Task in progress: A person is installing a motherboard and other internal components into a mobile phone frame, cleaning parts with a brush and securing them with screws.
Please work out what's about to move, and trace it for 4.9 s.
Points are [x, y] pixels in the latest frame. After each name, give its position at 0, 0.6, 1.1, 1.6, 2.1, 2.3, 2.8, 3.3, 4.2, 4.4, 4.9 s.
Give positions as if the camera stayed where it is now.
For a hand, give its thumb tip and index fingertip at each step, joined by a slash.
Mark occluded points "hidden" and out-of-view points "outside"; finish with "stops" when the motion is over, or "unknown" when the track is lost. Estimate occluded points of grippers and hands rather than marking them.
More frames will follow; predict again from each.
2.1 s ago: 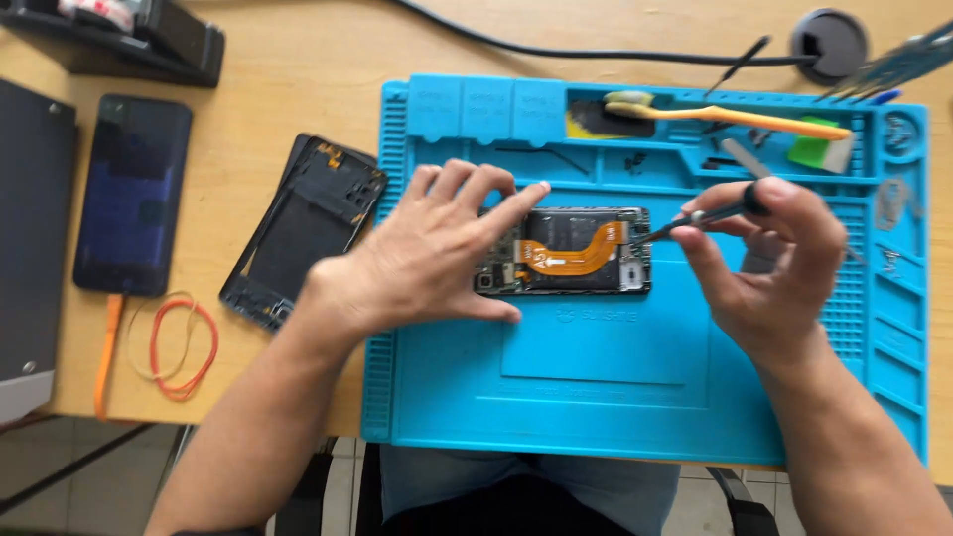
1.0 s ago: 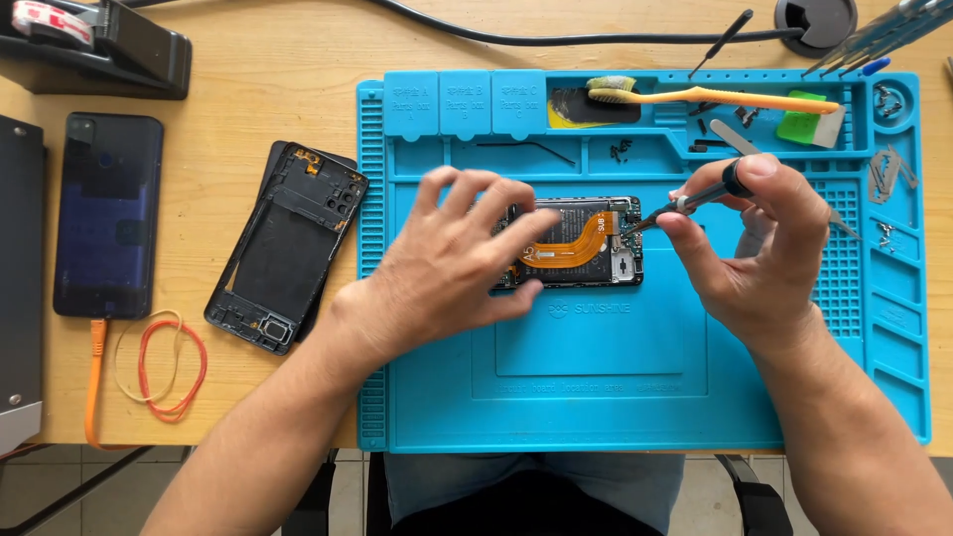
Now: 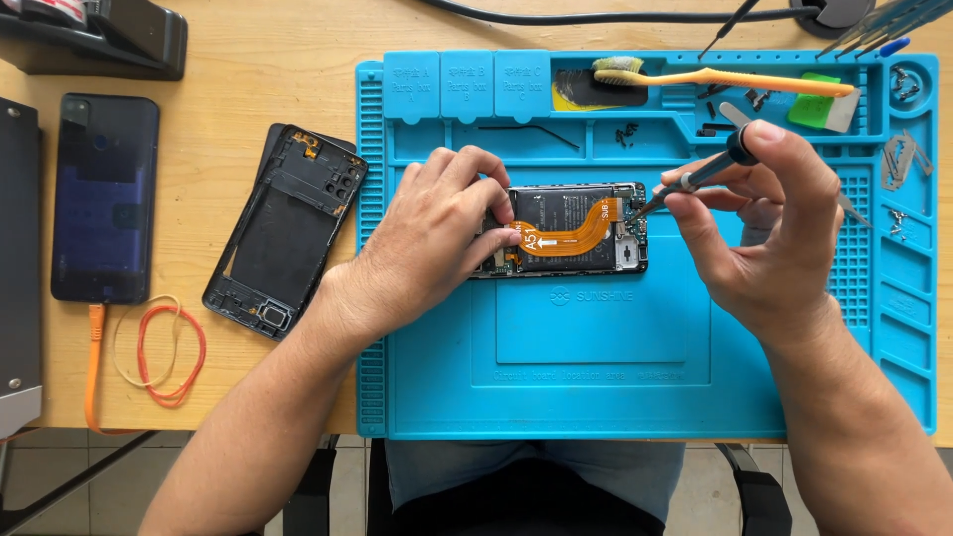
left hand: [516, 239]/[499, 222] [517, 289]/[520, 196] [473, 187]/[479, 173] [486, 184]/[487, 174] [485, 182]/[488, 175] [487, 183]/[488, 176] [491, 185]/[489, 177] [493, 184]/[492, 176] [571, 277]/[585, 232] stops
right hand: [671, 200]/[750, 145] [678, 204]/[766, 158] [671, 194]/[759, 144] [665, 209]/[757, 160] [669, 206]/[761, 155] [671, 212]/[763, 157] [673, 204]/[762, 155] [676, 199]/[761, 146] [677, 196]/[758, 132] [659, 212]/[759, 144] [664, 200]/[756, 127]

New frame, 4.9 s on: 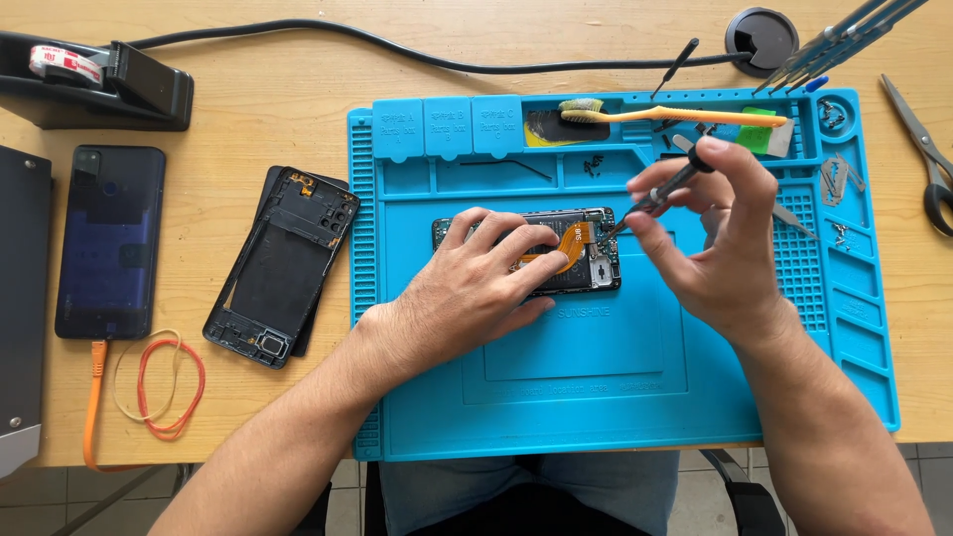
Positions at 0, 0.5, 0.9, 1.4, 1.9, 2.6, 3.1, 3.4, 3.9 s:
precision screwdriver with black cap: [661, 192] outside outside outside [666, 206] [651, 216] [643, 226] [649, 219] [639, 224]
left hand: [549, 299]/[560, 259] [544, 296]/[562, 255] [545, 298]/[563, 254] [543, 297]/[561, 253] [540, 297]/[556, 257] [542, 295]/[555, 256] [555, 281]/[558, 251] [591, 237]/[596, 224] [597, 241]/[603, 223]
right hand: [629, 221]/[696, 155] outside [939, 179]/[940, 178] outside [628, 246]/[708, 178] [619, 252]/[690, 197] [622, 259]/[682, 207] [626, 245]/[684, 188] [621, 255]/[661, 199]

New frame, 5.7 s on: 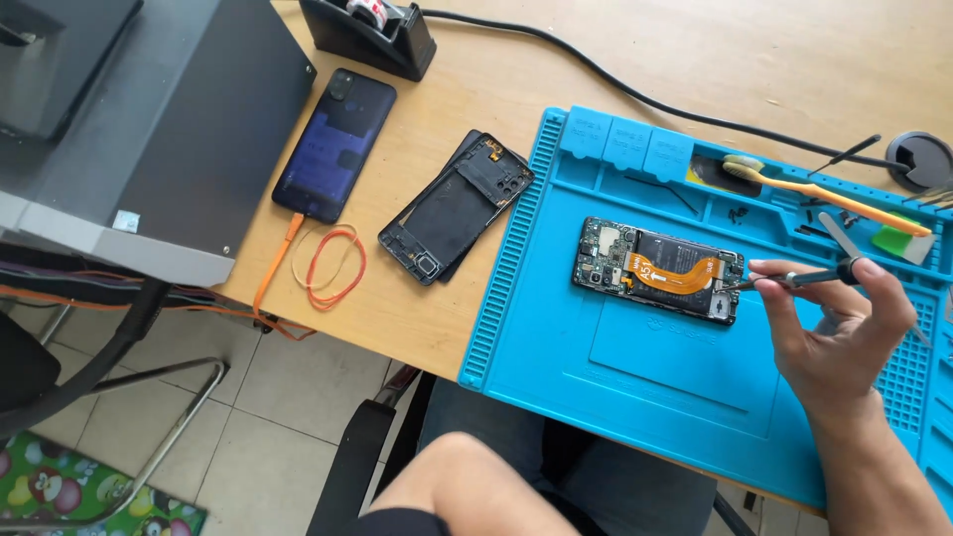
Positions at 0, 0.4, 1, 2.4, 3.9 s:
precision screwdriver with black cap: [798, 278] [800, 289] [787, 278] [777, 281] [803, 266]
right hand: [761, 291]/[844, 274] [767, 295]/[845, 283] [750, 290]/[827, 269] [745, 296]/[812, 270] [765, 290]/[864, 247]

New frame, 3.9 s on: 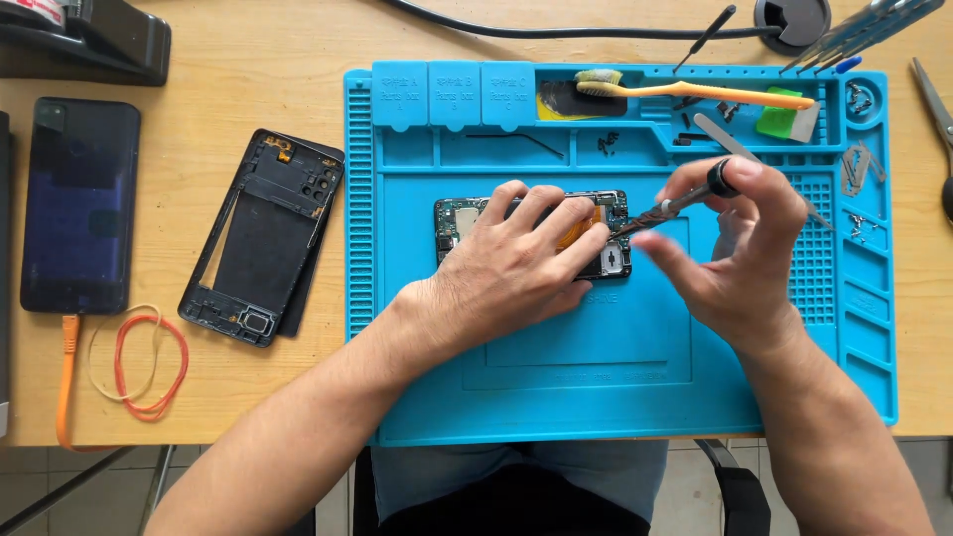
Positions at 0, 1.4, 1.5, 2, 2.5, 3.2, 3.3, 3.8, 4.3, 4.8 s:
precision screwdriver with black cap: [669, 207] [670, 201] [670, 202] [670, 200] [671, 189] outside outside outside [781, 155] [789, 149]
left hand: [580, 271]/[596, 225] [582, 277]/[595, 230] [580, 274]/[595, 228] [580, 276]/[592, 230] [580, 274]/[594, 228] [585, 278]/[601, 223] [584, 278]/[602, 223] [582, 275]/[601, 223] [594, 271]/[603, 196] [585, 234]/[590, 205]
right hand: [640, 240]/[726, 174] [658, 220]/[726, 168] [643, 224]/[727, 165] [639, 230]/[728, 160] [651, 216]/[752, 130] [951, 168]/outside outside outside [748, 176]/[758, 157] [768, 160]/[723, 171]

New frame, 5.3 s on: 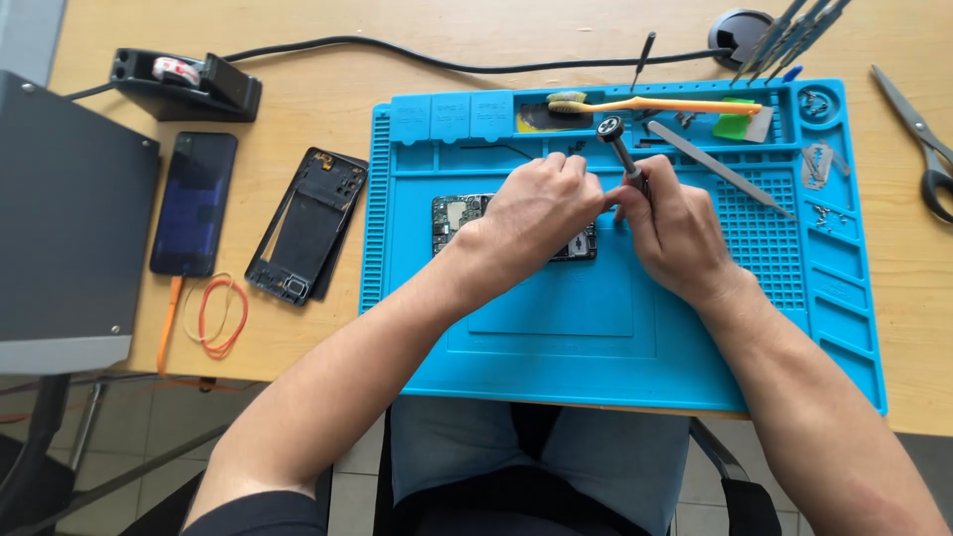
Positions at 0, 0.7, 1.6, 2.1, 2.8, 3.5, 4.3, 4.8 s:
precision screwdriver with black cap: [633, 171] [628, 176] [624, 175] [626, 174] [625, 175] [619, 182] [652, 182] [626, 187]
left hand: [566, 196]/[577, 187] [567, 195]/[571, 185] [576, 203]/[565, 196] [579, 205]/[562, 199] [578, 206]/[560, 198] [578, 212]/[559, 203] [568, 196]/[584, 188] [581, 188]/[584, 197]
right hand: [624, 187]/[627, 190] [616, 183]/[618, 189] [612, 185]/[609, 187] [614, 181]/[611, 188] [614, 182]/[612, 189] [607, 191]/[606, 196] [635, 190]/[628, 193] [622, 196]/[619, 204]

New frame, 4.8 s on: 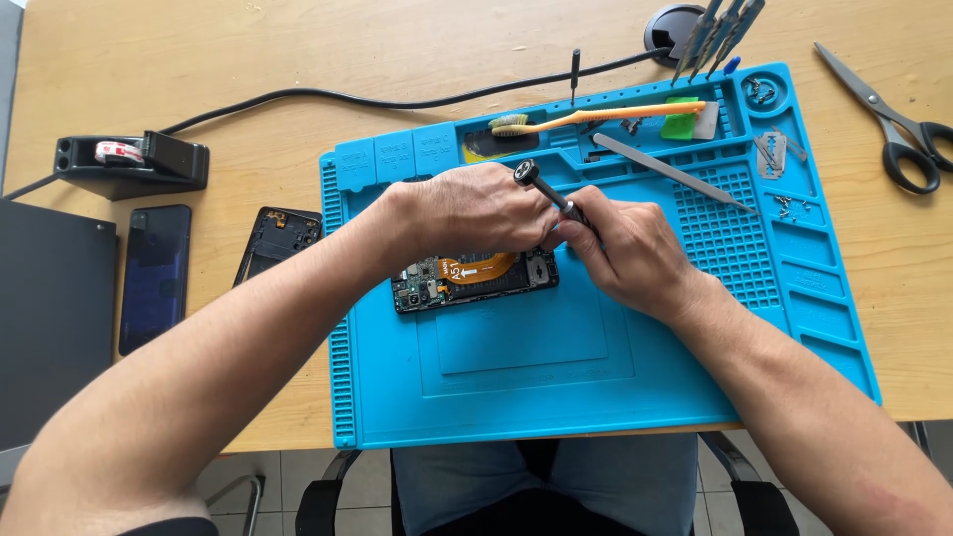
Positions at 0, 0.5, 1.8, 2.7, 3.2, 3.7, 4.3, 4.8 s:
precision screwdriver with black cap: [567, 208] [612, 182] [663, 155] [589, 216] [615, 218] stops
small charging circuit board: hidden hidden [565, 207] [417, 202] [446, 212] [742, 242] [802, 240] [802, 240]
left hand: [525, 214]/[529, 222] [543, 259]/[535, 210] [558, 211]/[567, 207] [416, 205]/[416, 201] [445, 210]/[453, 202] [723, 252]/[744, 243] [668, 221]/[692, 199] [453, 319]/[425, 236]
right hand: [563, 219]/[565, 225] [598, 200]/[585, 201] [645, 162]/[637, 137] [531, 273]/[543, 254] [812, 223]/[816, 214] [885, 250]/[863, 238] [884, 244]/[862, 234] [888, 238]/[867, 230]

